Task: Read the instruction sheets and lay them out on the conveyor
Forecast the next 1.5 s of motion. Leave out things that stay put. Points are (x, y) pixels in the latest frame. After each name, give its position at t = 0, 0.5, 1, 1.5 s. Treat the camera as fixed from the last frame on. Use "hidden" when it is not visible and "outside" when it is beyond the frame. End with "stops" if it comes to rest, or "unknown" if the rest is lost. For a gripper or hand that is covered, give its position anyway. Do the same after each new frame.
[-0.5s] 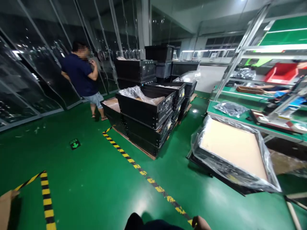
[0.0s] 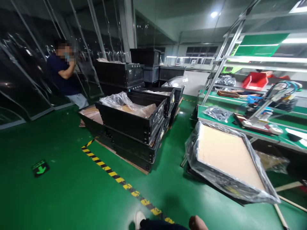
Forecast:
small white slip of paper: hidden (167, 153) (160, 116) (161, 115)

